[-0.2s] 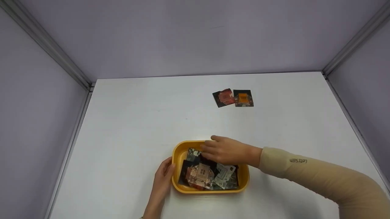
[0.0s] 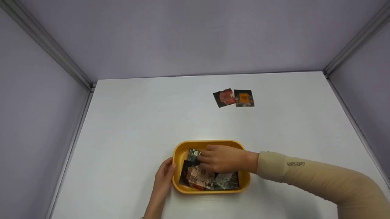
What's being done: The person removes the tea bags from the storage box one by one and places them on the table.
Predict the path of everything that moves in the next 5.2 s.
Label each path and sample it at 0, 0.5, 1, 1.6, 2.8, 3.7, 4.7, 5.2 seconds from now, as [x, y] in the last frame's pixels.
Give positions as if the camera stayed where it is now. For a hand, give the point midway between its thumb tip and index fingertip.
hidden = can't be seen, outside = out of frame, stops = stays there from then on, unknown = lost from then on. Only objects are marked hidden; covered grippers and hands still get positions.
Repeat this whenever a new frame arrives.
tea bag with beige label: [202, 176] [194, 175] [195, 175] [197, 172] [222, 150] [253, 117] [261, 96] [261, 98]
right hand: [204, 165] [200, 182] [204, 181] [200, 183] [220, 156] [253, 117] [264, 95] [260, 99]

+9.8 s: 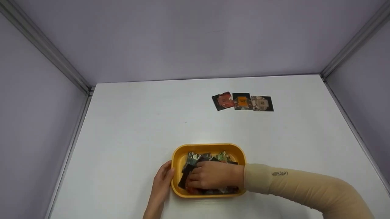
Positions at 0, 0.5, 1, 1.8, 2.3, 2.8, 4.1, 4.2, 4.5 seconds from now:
red and black tea bag: [192, 186] [194, 177] [209, 157] [246, 128] [270, 110] [279, 101] stops
right hand: [192, 183] [195, 179] [208, 160] [250, 131] [275, 108] [283, 101] [276, 106] [274, 106] [266, 109]

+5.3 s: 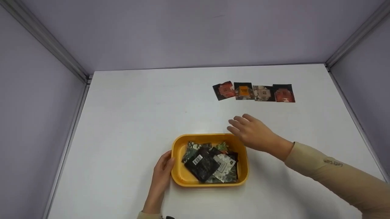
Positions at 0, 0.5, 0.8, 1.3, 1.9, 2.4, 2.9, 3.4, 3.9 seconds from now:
black tea bag with barcode: [202, 164] [202, 164] [202, 164] [196, 165] [195, 164] [192, 169] [196, 155] [209, 126] [221, 108]
right hand: [232, 129] [209, 152] [205, 166] [201, 172] [200, 171] [194, 170] [197, 153] [212, 127] [225, 107]

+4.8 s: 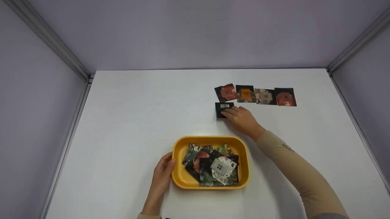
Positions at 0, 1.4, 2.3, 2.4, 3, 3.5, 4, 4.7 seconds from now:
tea bag with white label: [224, 165] [224, 165] [224, 165] [224, 165] [218, 161] [216, 162] [211, 169] [220, 149]
right hand: [224, 114] [224, 120] [214, 164] [215, 166] [217, 174] [216, 172] [211, 173] [221, 153]

